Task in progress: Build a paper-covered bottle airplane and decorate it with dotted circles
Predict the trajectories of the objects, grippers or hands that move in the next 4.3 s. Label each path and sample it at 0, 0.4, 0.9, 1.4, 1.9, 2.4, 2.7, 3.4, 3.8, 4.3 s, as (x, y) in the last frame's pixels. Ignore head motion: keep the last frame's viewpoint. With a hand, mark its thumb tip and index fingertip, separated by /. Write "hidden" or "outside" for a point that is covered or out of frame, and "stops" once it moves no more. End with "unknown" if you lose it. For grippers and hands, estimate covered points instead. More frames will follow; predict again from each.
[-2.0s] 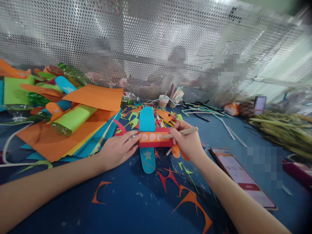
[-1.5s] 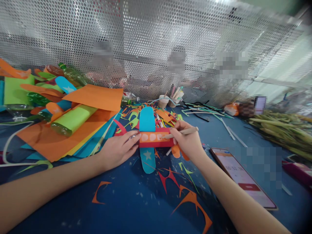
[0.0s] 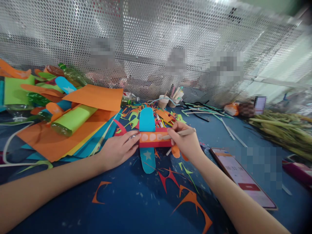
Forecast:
gray marker pen: (181, 133) (182, 133) (182, 132) (196, 123) (192, 124) (199, 132) (187, 133) (184, 135) stops
left hand: (136, 145)/(140, 136) (135, 145)/(140, 136) (136, 145)/(140, 136) (147, 149)/(151, 139) (166, 163)/(168, 150) (166, 162)/(168, 149) (166, 163)/(169, 147) (166, 162)/(166, 149) (166, 162)/(165, 152) (166, 163)/(165, 151)
right hand: (169, 130)/(174, 135) (169, 130)/(174, 135) (170, 131)/(175, 135) (193, 111)/(189, 119) (179, 116)/(181, 118) (188, 120)/(184, 122) (175, 125)/(179, 130) (174, 127)/(180, 136) stops

